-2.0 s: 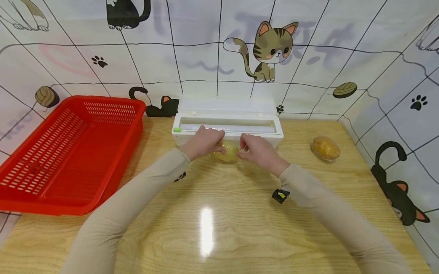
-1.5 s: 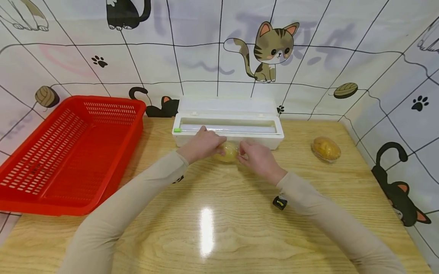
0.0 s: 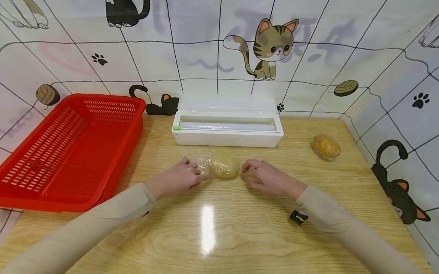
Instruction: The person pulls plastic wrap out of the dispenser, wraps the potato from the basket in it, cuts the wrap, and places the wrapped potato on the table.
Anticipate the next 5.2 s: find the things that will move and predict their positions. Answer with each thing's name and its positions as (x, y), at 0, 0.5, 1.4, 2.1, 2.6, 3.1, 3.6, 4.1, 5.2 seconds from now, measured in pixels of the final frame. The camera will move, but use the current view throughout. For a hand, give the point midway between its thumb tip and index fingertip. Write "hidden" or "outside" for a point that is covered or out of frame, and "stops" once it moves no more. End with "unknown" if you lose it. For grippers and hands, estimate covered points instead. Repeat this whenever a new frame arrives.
plastic-wrapped yellow potato: (224, 166) (223, 169) (224, 166) (225, 163) (229, 157) (228, 155) (228, 156) (228, 160) (227, 166)
left hand: (208, 180) (206, 178) (219, 168) (223, 155) (230, 152) (229, 155) (228, 156) (228, 158) (230, 167)
right hand: (246, 180) (244, 169) (229, 169) (232, 159) (240, 161) (254, 159) (247, 159) (247, 170) (245, 167)

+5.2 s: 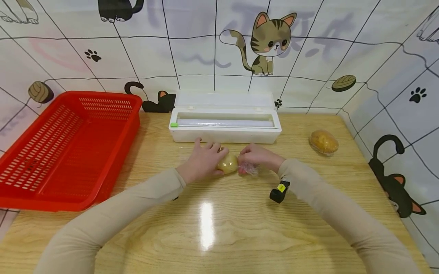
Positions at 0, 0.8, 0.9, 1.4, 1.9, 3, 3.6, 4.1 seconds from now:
left hand: (228, 164) (229, 165) (229, 165) (227, 166) (229, 165) (228, 153) stops
right hand: (243, 164) (242, 162) (241, 161) (240, 158) (239, 151) (240, 154) (239, 155) (236, 155)

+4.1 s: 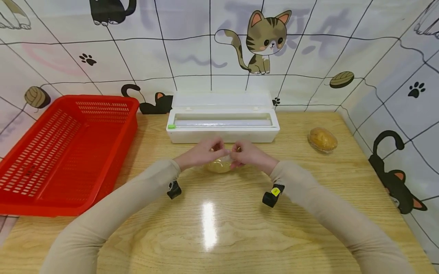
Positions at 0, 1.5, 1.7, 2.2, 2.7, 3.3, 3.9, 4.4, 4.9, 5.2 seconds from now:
left hand: (228, 152) (217, 162) (217, 162) (213, 166) (205, 172) (205, 173) (202, 167) (203, 170) (207, 170) (207, 172)
right hand: (234, 155) (226, 167) (226, 169) (221, 159) (213, 166) stops

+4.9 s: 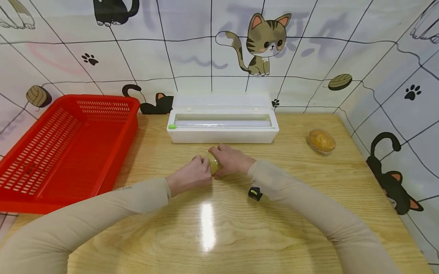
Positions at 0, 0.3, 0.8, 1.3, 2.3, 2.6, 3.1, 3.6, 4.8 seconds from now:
left hand: (207, 170) (207, 172) (208, 172) (209, 170) (219, 153) (211, 152) (201, 165) (205, 155) (208, 159)
right hand: (214, 164) (214, 165) (215, 164) (215, 166) (213, 161) (216, 156) (217, 159) stops

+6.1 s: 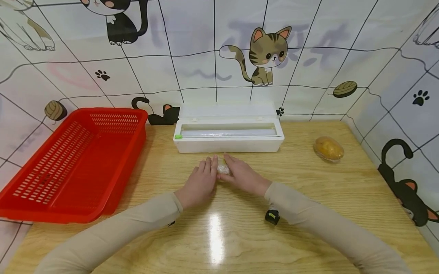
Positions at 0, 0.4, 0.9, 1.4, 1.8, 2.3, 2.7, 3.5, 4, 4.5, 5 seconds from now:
left hand: (219, 171) (219, 166) (218, 165) (216, 168) (212, 172) (210, 174) (212, 168) (216, 170) (222, 172) stops

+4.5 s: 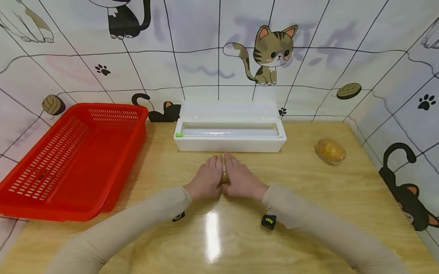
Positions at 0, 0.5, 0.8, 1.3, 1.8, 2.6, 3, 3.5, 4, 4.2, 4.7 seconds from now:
plastic-wrapped yellow potato: (224, 171) (225, 170) (227, 168) (235, 168) (232, 171) (227, 163) (225, 164) (224, 164) (224, 164) (224, 164) (231, 164)
left hand: (226, 170) (226, 172) (230, 165) (238, 168) (234, 161) (236, 163) (231, 162) (228, 166) (227, 166) (228, 167) (235, 167)
right hand: (227, 170) (230, 169) (230, 168) (239, 168) (236, 165) (231, 167) (231, 171) (231, 172) (231, 171) (229, 169) (236, 170)

